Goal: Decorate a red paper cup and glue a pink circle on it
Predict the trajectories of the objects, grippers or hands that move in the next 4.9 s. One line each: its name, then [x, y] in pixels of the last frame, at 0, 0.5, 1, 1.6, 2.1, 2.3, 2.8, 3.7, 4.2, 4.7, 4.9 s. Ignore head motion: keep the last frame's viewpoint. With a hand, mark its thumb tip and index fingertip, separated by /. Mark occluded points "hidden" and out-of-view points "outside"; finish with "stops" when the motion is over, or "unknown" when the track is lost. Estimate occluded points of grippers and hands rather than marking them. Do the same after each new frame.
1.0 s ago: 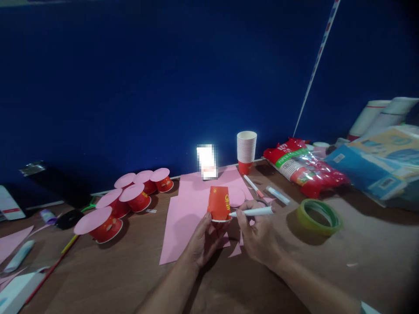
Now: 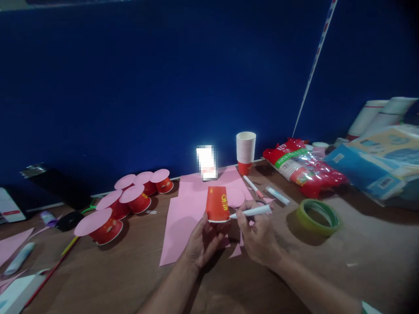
red paper cup: [217, 204] [220, 207] [227, 214] [213, 209] stops
white marker pen: [251, 212] [251, 210] [248, 210] [255, 216] [244, 223] [244, 223] [242, 222] [243, 218] stops
left hand: [208, 211]/[219, 204] [207, 211]/[227, 208] [209, 213]/[225, 206] [203, 209]/[212, 206] [206, 210]/[217, 208] [207, 210]/[217, 209] [208, 210]/[219, 208] stops
right hand: [238, 211]/[240, 217] [240, 205]/[239, 193] [234, 208]/[236, 196] [240, 216]/[234, 210] [233, 226]/[229, 226] [232, 227]/[229, 229] [231, 226]/[228, 233] [233, 221]/[230, 227] [233, 220]/[231, 226] stops

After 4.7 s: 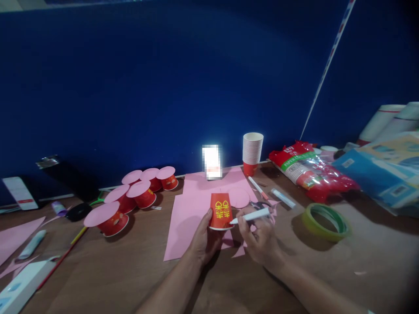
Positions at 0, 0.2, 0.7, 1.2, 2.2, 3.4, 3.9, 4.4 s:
white marker pen: [251, 216] [250, 216] [249, 215] [251, 218] [265, 222] [247, 233] [247, 233] [248, 230]
right hand: [242, 217]/[238, 223] [240, 217]/[237, 223] [241, 216]/[239, 223] [238, 214]/[237, 202] [252, 218]/[249, 220] [235, 230]/[235, 237] [236, 230]/[234, 237] [238, 228]/[237, 235]

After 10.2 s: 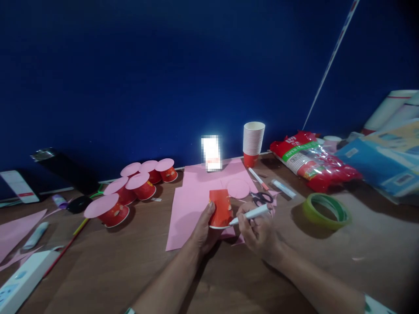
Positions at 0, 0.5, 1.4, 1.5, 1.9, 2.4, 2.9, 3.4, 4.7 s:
white marker pen: [249, 215] [250, 214] [267, 200] [261, 201] [248, 209] [246, 203] [242, 204] [239, 206] [249, 202]
left hand: [213, 202]/[228, 203] [212, 201]/[226, 205] [211, 201]/[226, 204] [207, 199]/[226, 203] [211, 199]/[225, 198] [209, 200]/[218, 198] [208, 199]/[219, 198] [211, 202]/[219, 198] [204, 198]/[219, 200]
right hand: [240, 214]/[239, 222] [241, 211]/[240, 222] [256, 194]/[250, 202] [251, 196]/[244, 197] [238, 204]/[234, 194] [240, 200]/[235, 192] [239, 202]/[232, 192] [237, 210]/[230, 195] [244, 208]/[241, 190]

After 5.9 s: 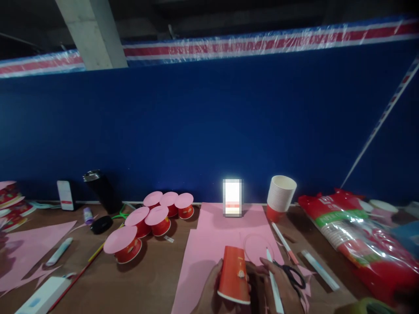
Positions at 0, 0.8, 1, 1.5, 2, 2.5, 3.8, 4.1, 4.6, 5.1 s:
red paper cup: [234, 275] [231, 269] [232, 271] [232, 269] [234, 264] [235, 266] [236, 269] stops
white marker pen: [274, 286] [267, 277] [266, 277] [268, 280] [268, 277] [267, 279] [257, 278] stops
left hand: [226, 259]/[244, 269] [222, 258]/[236, 262] [223, 258]/[239, 263] [223, 258]/[237, 262] [225, 262]/[234, 260] [226, 261]/[236, 261] [227, 261]/[242, 264] stops
right hand: [269, 282]/[262, 260] [264, 274]/[255, 257] [264, 275]/[255, 256] [265, 274]/[257, 257] [264, 273]/[256, 257] [264, 273]/[256, 258] [257, 283]/[246, 266] stops

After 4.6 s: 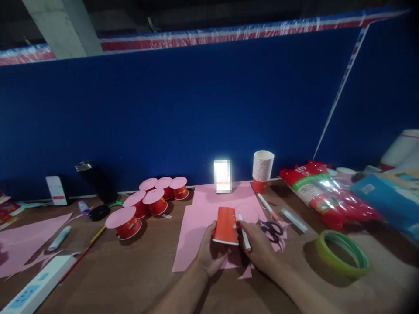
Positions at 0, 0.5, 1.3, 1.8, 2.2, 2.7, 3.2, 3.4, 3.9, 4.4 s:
red paper cup: [227, 226] [227, 226] [226, 225] [226, 225] [226, 224] [222, 223] stops
white marker pen: [244, 233] [244, 233] [244, 233] [244, 233] [262, 242] [260, 229] [255, 224] [255, 221] [255, 219] [248, 228]
left hand: [217, 221]/[231, 221] [218, 221]/[231, 221] [218, 220]/[232, 221] [218, 221]/[231, 221] [218, 221]/[229, 219] [214, 221]/[226, 221] [212, 220]/[226, 220] [209, 221]/[220, 217] [210, 220]/[215, 215] [212, 220]/[221, 217]
right hand: [244, 236]/[236, 226] [244, 236]/[235, 225] [243, 237]/[236, 226] [243, 237]/[235, 225] [251, 236]/[244, 225] [254, 224]/[248, 214] [254, 228]/[252, 209] [260, 223]/[253, 206] [256, 222]/[247, 218] [250, 228]/[242, 221]

